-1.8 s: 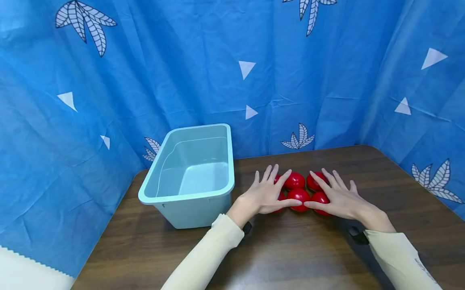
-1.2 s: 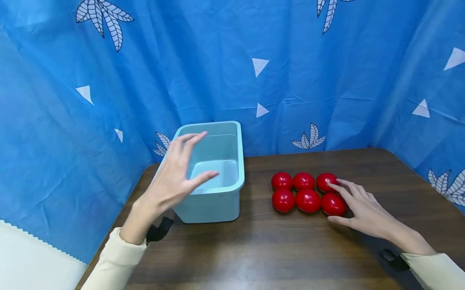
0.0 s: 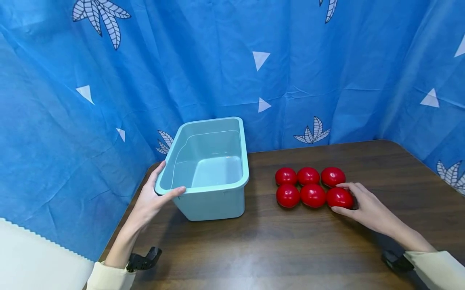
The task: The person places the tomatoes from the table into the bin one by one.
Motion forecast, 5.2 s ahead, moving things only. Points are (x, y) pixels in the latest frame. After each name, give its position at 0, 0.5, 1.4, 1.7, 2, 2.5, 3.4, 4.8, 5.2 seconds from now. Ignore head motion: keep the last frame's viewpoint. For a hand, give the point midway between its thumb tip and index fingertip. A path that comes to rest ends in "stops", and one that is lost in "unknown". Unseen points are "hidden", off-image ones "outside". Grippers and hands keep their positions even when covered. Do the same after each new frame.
red tomato: (339, 199) (337, 183) (234, 129) (214, 119) (201, 119) (205, 124) (200, 182) stops
right hand: (337, 201) (340, 181) (243, 122) (222, 114) (207, 114) (211, 118) (232, 117) (312, 195) (314, 191)

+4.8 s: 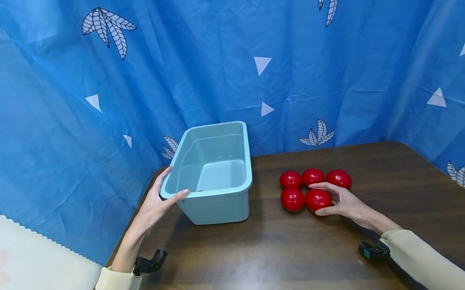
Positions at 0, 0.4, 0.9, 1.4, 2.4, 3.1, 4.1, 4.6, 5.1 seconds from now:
red tomato: (318, 200) (320, 198) (322, 185) (308, 164) (220, 127) (214, 129) (218, 186) stops
right hand: (316, 199) (318, 196) (321, 182) (308, 159) (218, 122) (210, 125) (204, 129) (227, 129) (282, 161)

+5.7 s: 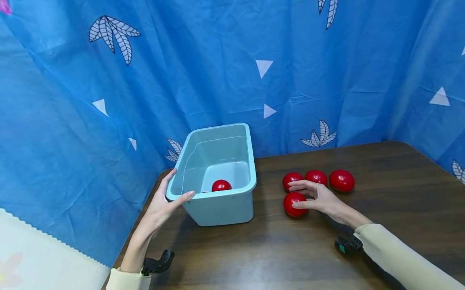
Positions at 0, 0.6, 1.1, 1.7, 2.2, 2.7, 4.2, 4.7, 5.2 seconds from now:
red tomato: (295, 205) (294, 205) (296, 195) (269, 153) (227, 141) (219, 130) (208, 171) stops
right hand: (294, 195) (292, 203) (297, 192) (269, 150) (225, 138) (217, 126) (258, 127) (325, 144) (338, 165)

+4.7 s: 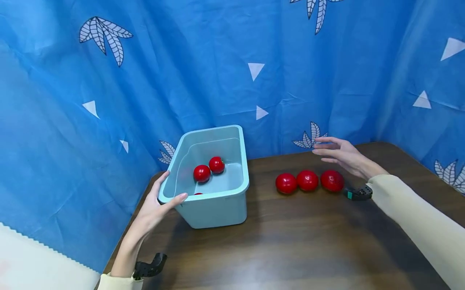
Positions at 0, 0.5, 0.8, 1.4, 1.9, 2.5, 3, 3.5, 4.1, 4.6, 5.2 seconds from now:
red tomato: (332, 181) (332, 181) (329, 180) (330, 177) (314, 157) (236, 138) (202, 133) (207, 136) hidden hidden hidden
right hand: (316, 145) (329, 166) (331, 174) (332, 171) (317, 150) (241, 132) (205, 128) (208, 131) (233, 131) (301, 159) (305, 179)

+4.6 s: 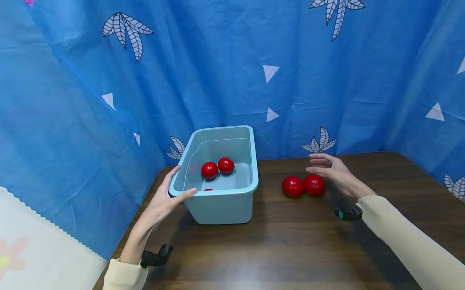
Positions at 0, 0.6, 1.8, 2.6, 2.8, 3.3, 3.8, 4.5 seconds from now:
red tomato: (315, 185) (314, 185) (298, 157) (235, 132) (228, 128) (227, 129) (230, 171) (230, 171)
right hand: (310, 161) (312, 182) (297, 152) (233, 127) (226, 123) (224, 124) (221, 128) (275, 148)

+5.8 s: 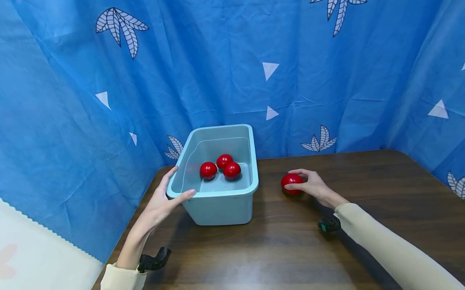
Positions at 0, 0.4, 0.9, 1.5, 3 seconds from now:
red tomato: (291, 184) (286, 164) (261, 137) (225, 121) (239, 177)
right hand: (290, 180) (286, 158) (262, 130) (224, 115) (228, 126)

